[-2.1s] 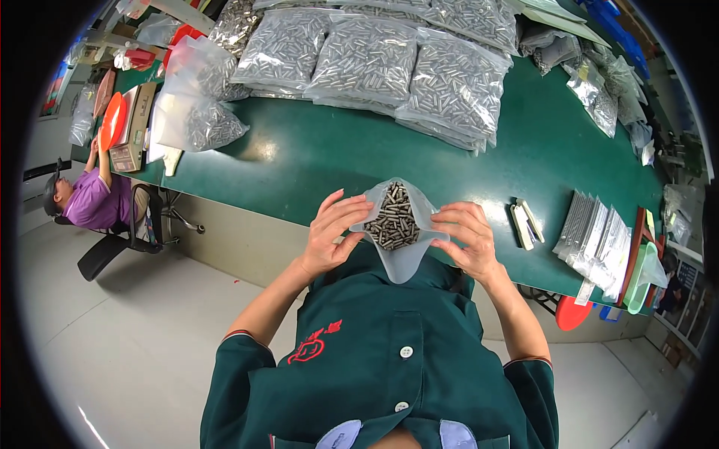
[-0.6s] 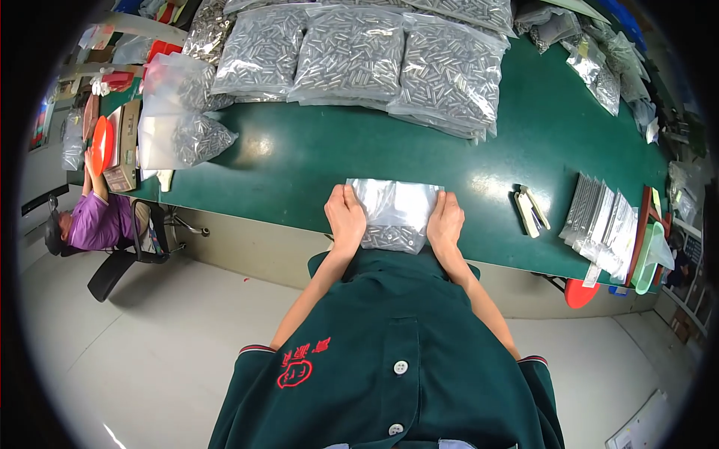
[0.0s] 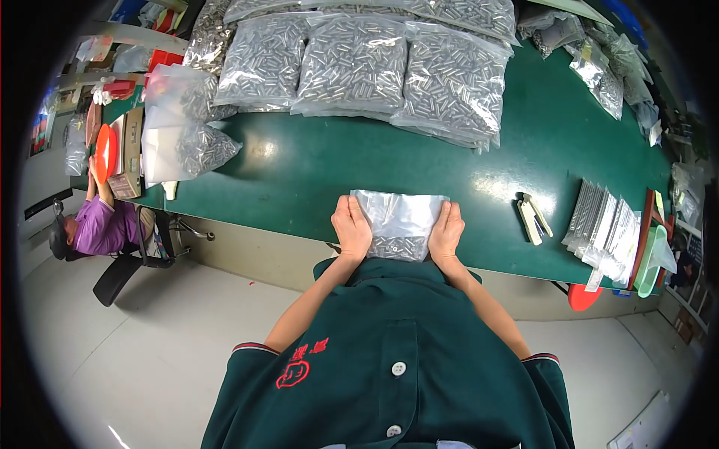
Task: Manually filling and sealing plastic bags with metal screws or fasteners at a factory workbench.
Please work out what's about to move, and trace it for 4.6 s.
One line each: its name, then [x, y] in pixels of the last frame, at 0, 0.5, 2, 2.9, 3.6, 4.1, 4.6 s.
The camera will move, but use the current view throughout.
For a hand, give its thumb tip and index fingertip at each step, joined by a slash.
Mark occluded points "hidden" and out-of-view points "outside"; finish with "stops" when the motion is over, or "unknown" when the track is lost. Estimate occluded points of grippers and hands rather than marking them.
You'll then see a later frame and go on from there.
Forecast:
left hand: [347, 197]/[352, 207] [343, 207]/[344, 199] [338, 201]/[338, 201] [339, 201]/[343, 196] [334, 206]/[342, 201] [340, 205]/[346, 201] [335, 210]/[344, 204]
right hand: [443, 202]/[439, 212] [450, 204]/[448, 200] [452, 214]/[453, 211] [448, 207]/[445, 204] [451, 218]/[449, 208] stops

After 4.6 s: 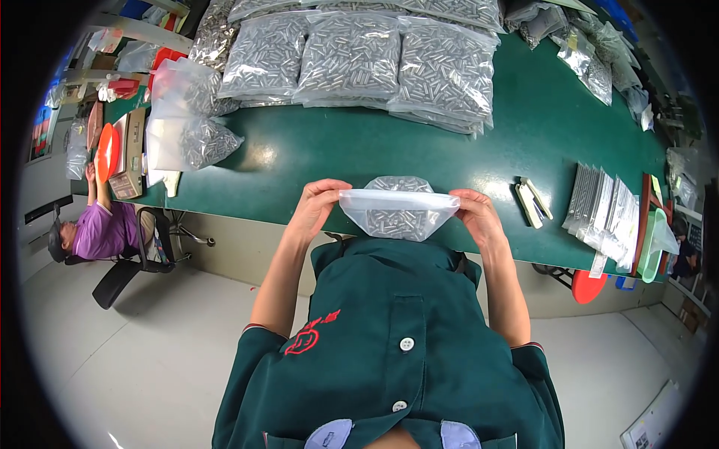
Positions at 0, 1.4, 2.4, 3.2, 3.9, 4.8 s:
beige stapler: [531, 202] [531, 202] [528, 196] [494, 177] [469, 180] [464, 172]
left hand: [337, 195]/[345, 189] [396, 195]/[390, 193] [419, 192]/[410, 190] [424, 187]/[422, 189] [429, 193]/[428, 191] [429, 192]/[426, 192]
right hand: [454, 198]/[448, 195] [449, 197]/[446, 194] [512, 194]/[542, 183] [487, 163]/[483, 156] [465, 171]/[462, 167] [466, 151]/[464, 158]

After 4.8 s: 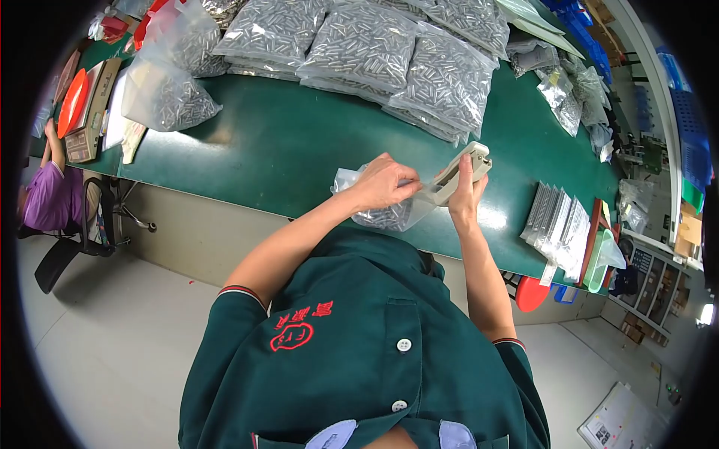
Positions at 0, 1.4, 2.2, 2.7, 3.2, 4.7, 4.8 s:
clear plastic bag of metal screws: [384, 208] [382, 207] [384, 207] [381, 211] [376, 201] [370, 201] [368, 200]
beige stapler: [461, 173] [457, 170] [430, 163] [428, 164] [427, 163] [395, 152] [394, 151]
left hand: [416, 190]/[410, 190] [403, 190]/[400, 183] [390, 182]/[400, 156] [405, 212]/[394, 185] [359, 182]/[362, 174] [344, 185]/[342, 173] [340, 184]/[338, 175]
right hand: [458, 155]/[452, 162] [452, 153]/[445, 158] [426, 147]/[419, 155] [424, 148]/[418, 158] [426, 143]/[419, 154] [397, 136]/[389, 145] [397, 135]/[389, 145]

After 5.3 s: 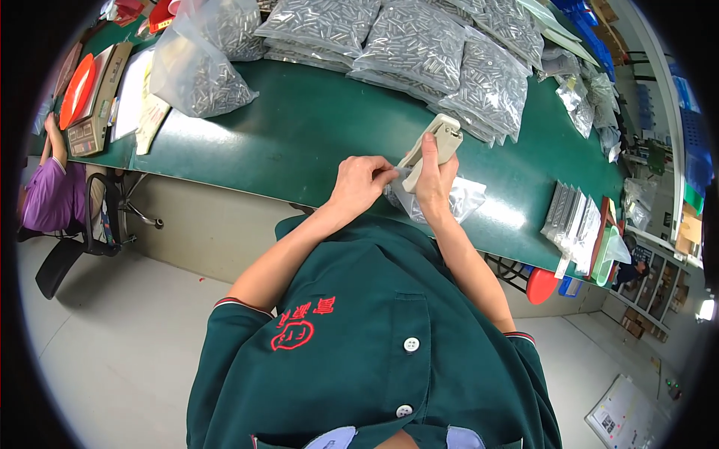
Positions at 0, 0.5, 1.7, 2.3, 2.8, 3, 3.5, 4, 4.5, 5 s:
clear plastic bag of metal screws: [436, 198] [440, 196] [423, 196] [415, 197] [411, 179] [414, 188] [409, 190] [373, 35] [333, 8] [336, 7]
beige stapler: [431, 152] [421, 147] [514, 170] [506, 212] stops
left hand: [389, 176]/[385, 172] [388, 177]/[382, 170] [405, 220]/[387, 165] [417, 229]/[407, 157] [421, 161]/[408, 163] [419, 179]/[404, 174] [420, 199]/[401, 183] [352, 26]/[324, 21] outside [324, 4]/outside
right hand: [422, 135]/[418, 142] [416, 131]/[409, 140] [508, 159]/[507, 162] [440, 226]/[453, 170] [442, 169]/[426, 177] [439, 190]/[431, 188] [433, 195]/[430, 198] [409, 41]/[407, 47] [338, 23]/[365, 15] outside

